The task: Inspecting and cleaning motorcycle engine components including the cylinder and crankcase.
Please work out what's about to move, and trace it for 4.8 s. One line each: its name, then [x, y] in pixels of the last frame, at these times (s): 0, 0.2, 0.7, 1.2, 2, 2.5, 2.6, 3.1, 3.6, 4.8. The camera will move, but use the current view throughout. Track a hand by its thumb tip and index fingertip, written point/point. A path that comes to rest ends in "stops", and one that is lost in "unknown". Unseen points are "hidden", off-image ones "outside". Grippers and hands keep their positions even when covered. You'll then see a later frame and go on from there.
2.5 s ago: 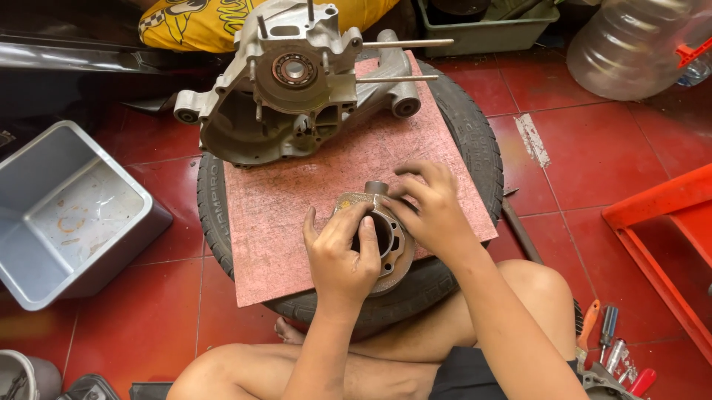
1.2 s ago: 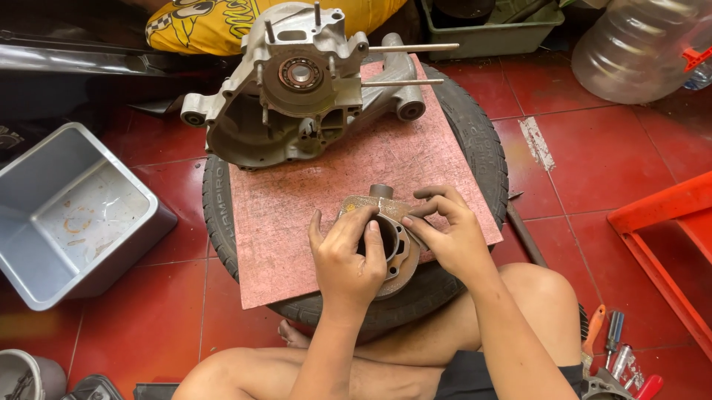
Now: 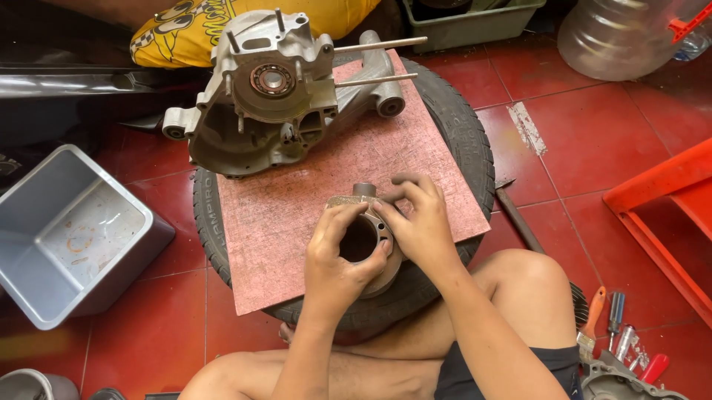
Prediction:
thin metal scraper blade: [379, 216] [400, 248] [403, 240] [405, 239] [385, 215] [399, 227] [402, 230] [402, 248] [405, 249] [389, 218]
left hand: [390, 245]/[366, 204] [387, 233]/[359, 203] [380, 222]/[351, 200] [349, 221]/[349, 203] [345, 223]/[346, 207] [343, 224]/[344, 208] [343, 224]/[346, 207] [400, 227]/[377, 205] [364, 203]/[370, 203] [385, 218]/[377, 204]
right hand: [375, 206]/[386, 202] [396, 228]/[405, 229] [396, 224]/[404, 221] [396, 221]/[404, 219] [374, 203]/[378, 196] [365, 201]/[369, 194] [389, 216]/[395, 211] [400, 227]/[407, 229] [400, 229]/[408, 231] [386, 202]/[395, 203]

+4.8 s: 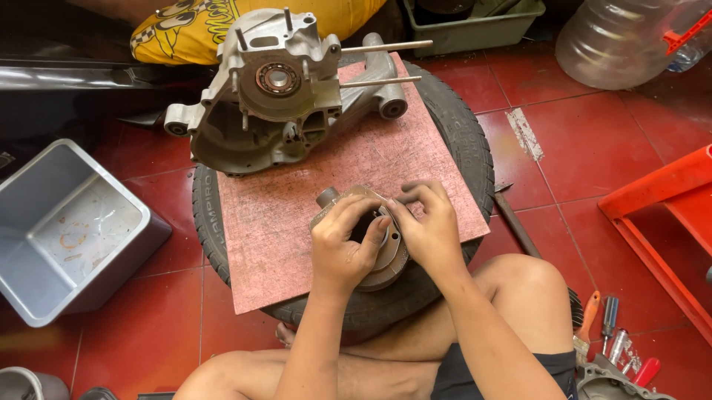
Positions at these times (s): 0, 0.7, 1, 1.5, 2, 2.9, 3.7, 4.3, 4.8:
thin metal scraper blade: [392, 218] [399, 226] [392, 217] [390, 213] [392, 213] [393, 215] [408, 234] hidden hidden
left hand: [390, 216]/[381, 203] [381, 203]/[379, 199] [378, 203]/[379, 199] [371, 201]/[379, 198] [377, 207]/[377, 198] [375, 203]/[379, 198] [405, 213]/[378, 197] [399, 189]/[374, 191] [394, 205]/[385, 200]
right hand: [388, 202]/[398, 203] [390, 206]/[400, 208] [388, 200]/[396, 201] [384, 195]/[392, 195] [382, 193]/[391, 193] [384, 197]/[393, 197] [401, 213]/[406, 213] [401, 194]/[402, 198] [394, 194]/[398, 200]

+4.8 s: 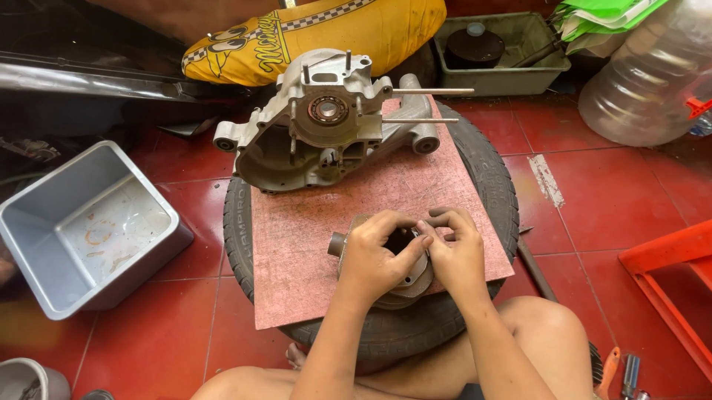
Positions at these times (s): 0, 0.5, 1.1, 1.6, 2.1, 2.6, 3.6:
thin metal scraper blade: hidden [424, 248] [431, 272] [432, 272] [436, 277] [435, 268] [431, 259]
left hand: [428, 236]/[418, 230] [415, 228]/[414, 229] [410, 216]/[406, 223] [422, 236]/[413, 220] [418, 246]/[416, 233] [417, 231]/[411, 221] [426, 260]/[413, 227]
right hand: [421, 225]/[424, 231] [425, 229]/[427, 234] [428, 253]/[437, 258] [430, 251]/[437, 256] [435, 257]/[439, 262] [434, 247]/[438, 250] [430, 242]/[434, 247]

